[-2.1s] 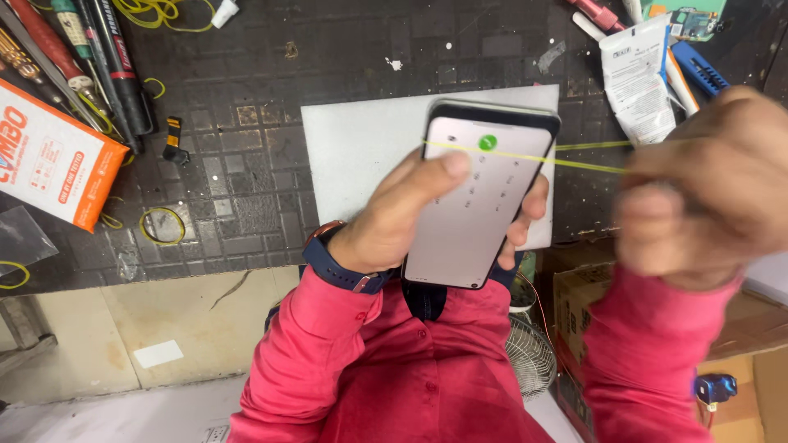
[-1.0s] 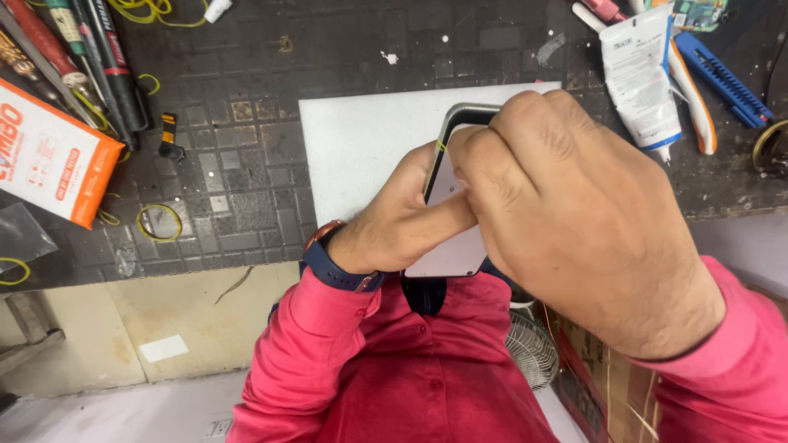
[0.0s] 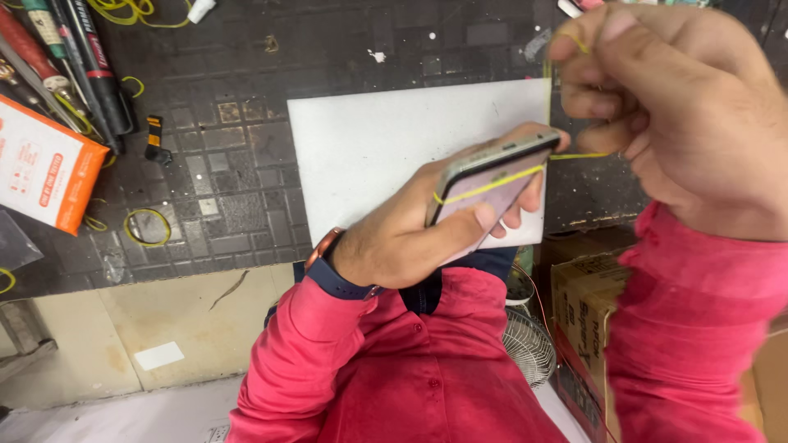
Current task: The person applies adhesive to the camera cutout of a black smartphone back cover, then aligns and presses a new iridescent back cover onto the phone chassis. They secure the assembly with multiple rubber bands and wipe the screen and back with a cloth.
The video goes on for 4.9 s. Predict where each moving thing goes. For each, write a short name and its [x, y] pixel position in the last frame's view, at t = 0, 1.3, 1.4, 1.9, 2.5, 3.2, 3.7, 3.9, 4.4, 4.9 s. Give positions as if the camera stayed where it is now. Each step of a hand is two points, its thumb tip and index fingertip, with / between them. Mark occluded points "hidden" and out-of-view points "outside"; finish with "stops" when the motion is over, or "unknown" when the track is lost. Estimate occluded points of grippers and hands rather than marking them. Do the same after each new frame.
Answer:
smartphone with iridescent back: [486, 197] [452, 179] [452, 185] [457, 205] [395, 189] [608, 257] [459, 302] [422, 308] [414, 261] [400, 242]
yellow rubber band: [511, 180] [456, 122] [456, 139] [474, 157] [382, 136] [476, 278] [408, 378] [397, 378] [391, 327] [387, 313]
left hand: [500, 207]/[543, 148] [422, 153]/[495, 107] [411, 151]/[499, 114] [410, 141]/[511, 161] [336, 205]/[444, 57] [431, 246]/[534, 223] [408, 212]/[538, 275] [371, 237]/[493, 265] [380, 190]/[467, 205] [350, 160]/[455, 172]
right hand: [626, 29]/[585, 71] [526, 141]/[523, 55] [529, 138]/[515, 70] [522, 159]/[525, 111] [471, 260]/[511, 204] [718, 231]/[680, 221] [659, 179]/[605, 193] [575, 148]/[542, 187] outside outside

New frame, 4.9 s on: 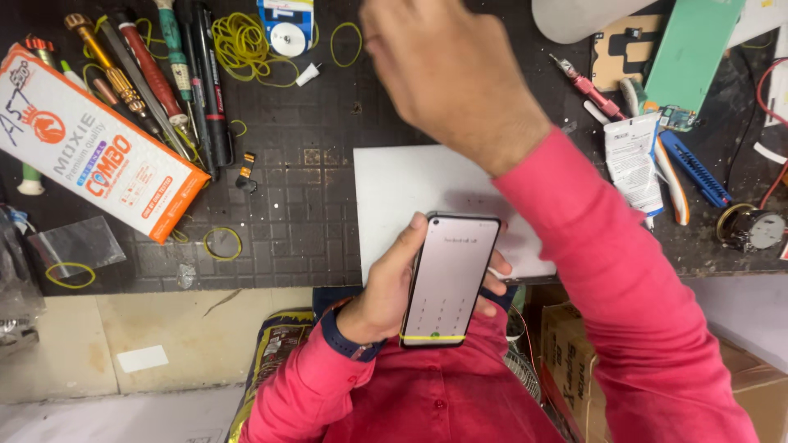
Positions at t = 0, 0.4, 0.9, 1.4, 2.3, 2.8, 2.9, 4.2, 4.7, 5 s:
smartphone with iridescent back: [448, 279] [451, 269] [450, 269] [468, 286] [478, 279] [475, 305] [486, 307] [477, 307] [509, 320] [514, 317]
yellow rubber band: [433, 338] [431, 330] [432, 327] [451, 350] [464, 340] [453, 359] [460, 357] [453, 365] hidden hidden
yellow rubber band: [346, 44] [341, 42] [454, 24] [575, 134] [609, 183] [550, 217] [534, 225] [541, 286] [536, 320] [506, 308]
left hand: [416, 209]/[498, 228] [422, 201]/[500, 226] [418, 202]/[503, 221] [439, 224]/[523, 216] [439, 207]/[527, 220] [438, 221]/[511, 243] [460, 236]/[532, 269] [470, 253]/[519, 276] [516, 346]/[527, 267] [506, 346]/[516, 285]
right hand: [369, 45]/[378, 34] [375, 46]/[372, 44] [479, 30]/[483, 41] [591, 138]/[581, 125] [621, 191]/[620, 186] [541, 242]/[546, 246] [540, 240]/[541, 248] [616, 282]/[594, 280] [569, 334]/[547, 306] [515, 349]/[517, 338]

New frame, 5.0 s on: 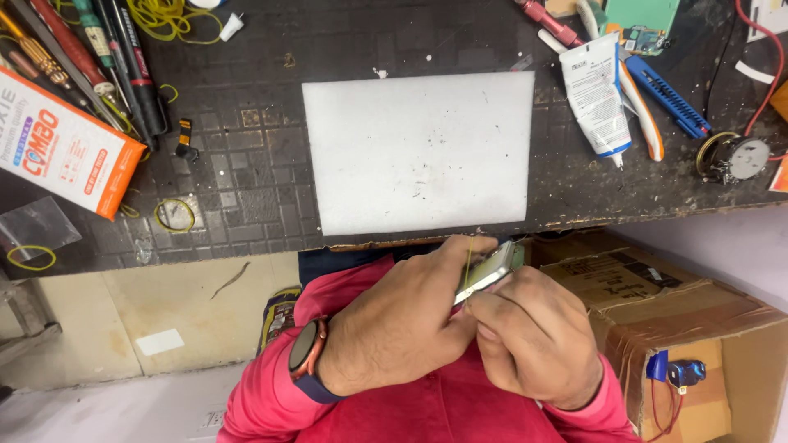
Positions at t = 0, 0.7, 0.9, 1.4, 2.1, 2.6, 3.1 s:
smartphone with iridescent back: [480, 277] [446, 304] [439, 281] [451, 266] [429, 305] [427, 308] [434, 302]
yellow rubber band: [468, 268] [497, 252] [485, 253] [454, 255] [461, 270] [463, 269] [470, 263]
left hand: [473, 309]/[482, 242] [467, 322]/[493, 253] [459, 288]/[466, 221] [482, 293]/[469, 243] [416, 257]/[485, 218] [413, 246]/[498, 248] [416, 239]/[496, 253]
right hand: [481, 311]/[481, 299] [574, 227]/[528, 227] [465, 354]/[478, 266] [517, 262]/[515, 233] [502, 266]/[520, 233] [501, 272]/[519, 242] [503, 270]/[520, 243]

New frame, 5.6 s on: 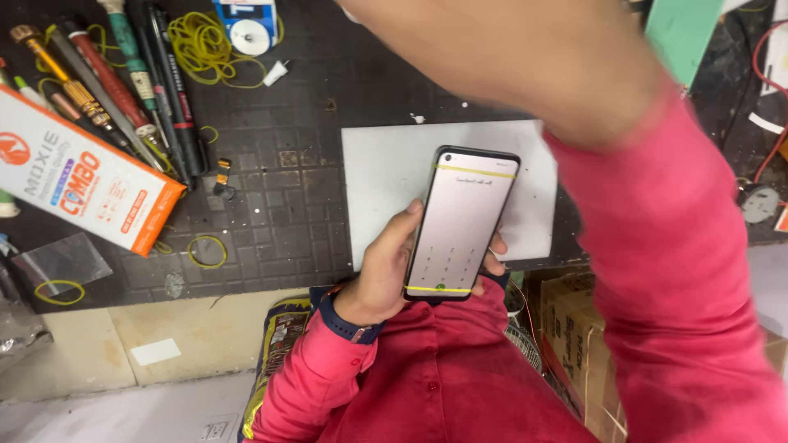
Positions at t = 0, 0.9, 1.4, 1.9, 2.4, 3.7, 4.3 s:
smartphone with iridescent back: [459, 224] [466, 246] [485, 275] [488, 250] [532, 331] [556, 361] [472, 250]
yellow rubber band: [438, 290] [442, 316] [450, 323] [460, 333] hidden hidden hidden
yellow rubber band: [475, 171] [481, 190] [528, 246] [507, 194] [590, 351] [614, 380] [495, 208]
yellow rubber band: hidden hidden [554, 292] [509, 308] [580, 252] [566, 268] [453, 293]
left hand: [411, 196]/[489, 202] [415, 207]/[496, 232] [423, 257]/[467, 274] [470, 256]/[518, 253] [500, 318]/[536, 272] [506, 356]/[546, 298] [503, 326]/[477, 258]
right hand: [385, 5]/[411, 44] [505, 237]/[483, 221] [618, 343]/[588, 269] [575, 341]/[577, 331] [657, 295]/[627, 250] [668, 270]/[596, 257] [525, 328]/[533, 286]

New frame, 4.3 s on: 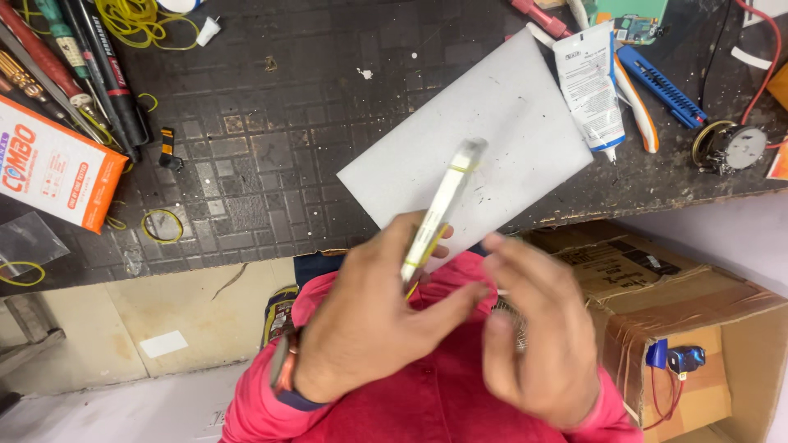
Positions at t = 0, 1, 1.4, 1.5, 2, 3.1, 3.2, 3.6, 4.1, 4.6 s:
smartphone with iridescent back: [437, 215] [413, 211] [414, 215] [417, 220] [485, 311] [483, 323] [483, 324] [466, 264] [457, 251] [475, 266]
yellow rubber band: hidden [390, 306] [391, 308] [391, 311] hidden hidden hidden [401, 336] [410, 328] [423, 330]
yellow rubber band: [459, 169] [424, 136] [425, 144] [432, 150] [557, 286] [562, 321] [561, 320] [515, 219] [498, 189] [510, 232]
yellow rubber band: [419, 261] [407, 235] [407, 239] [409, 243] [471, 317] [472, 327] [472, 328] [452, 282] [450, 264] [461, 289]
left hand: [470, 293]/[445, 224] [345, 224]/[446, 229] [350, 245]/[442, 235] [364, 260]/[450, 236] [420, 343]/[488, 282] [428, 345]/[478, 332] [432, 348]/[483, 324] [391, 237]/[492, 275] [397, 220]/[492, 253] [401, 260]/[498, 256]
right hand: [493, 295]/[497, 249] [490, 266]/[489, 248] [480, 249]/[479, 242] [495, 248]/[495, 240] [526, 234]/[459, 275] [557, 301]/[471, 298] [552, 298]/[472, 295] [567, 261]/[581, 188] [486, 284]/[546, 176] [553, 220]/[565, 138]

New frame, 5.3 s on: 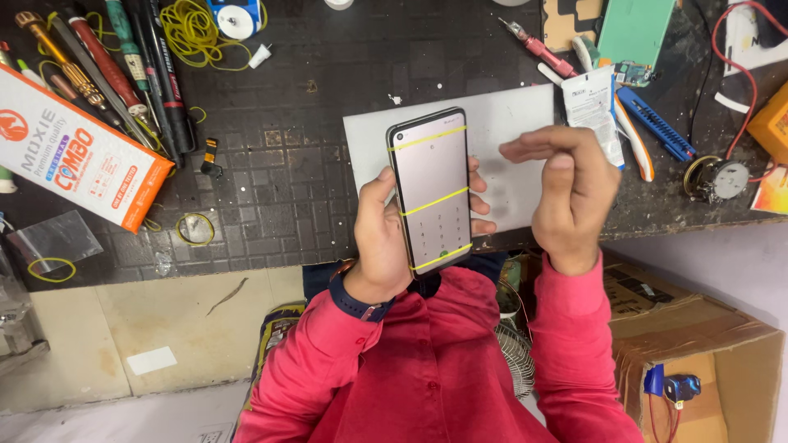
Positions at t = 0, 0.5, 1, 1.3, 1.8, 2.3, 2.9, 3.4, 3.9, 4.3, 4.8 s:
smartphone with iridescent back: [432, 192] [436, 203] [432, 215] [433, 216] [430, 202] [450, 216] [432, 217] [429, 217] [506, 368] [479, 381] [434, 346]
yellow rubber band: [442, 257] [444, 263] [444, 256] [442, 257] [441, 272] [449, 288] [444, 297] [483, 293] [483, 307] [483, 319] [483, 333]
yellow rubber band: [427, 138] hidden hidden hidden [423, 147] [452, 163] [426, 149] [383, 159] hidden hidden hidden
yellow rubber band: [435, 202] [431, 210] [414, 206] [414, 204] [432, 212] [448, 230] [434, 223] [432, 226] [487, 370] hidden hidden
yellow rubber band: hidden hidden hidden [144, 18] hidden hidden [488, 216] [433, 219] [530, 377] [548, 391] [578, 413]
left hand: [385, 165]/[471, 158] [386, 174]/[429, 157] [383, 171]/[423, 155] [381, 168]/[425, 154] [378, 166]/[472, 155] [395, 178]/[492, 182] [380, 173]/[475, 187] [354, 202]/[455, 169] [426, 381]/[465, 354] [491, 398]/[490, 334] [481, 359]/[513, 344]
right hand: [553, 147]/[527, 140] [276, 97]/[266, 78] [239, 52]/[240, 49] [210, 59]/[180, 34] [526, 98]/[521, 124] [506, 163]/[476, 169] [518, 256]/[510, 229] [511, 312]/[491, 279] [574, 377]/[567, 362] [491, 396]/[507, 377] [593, 438]/[595, 383]

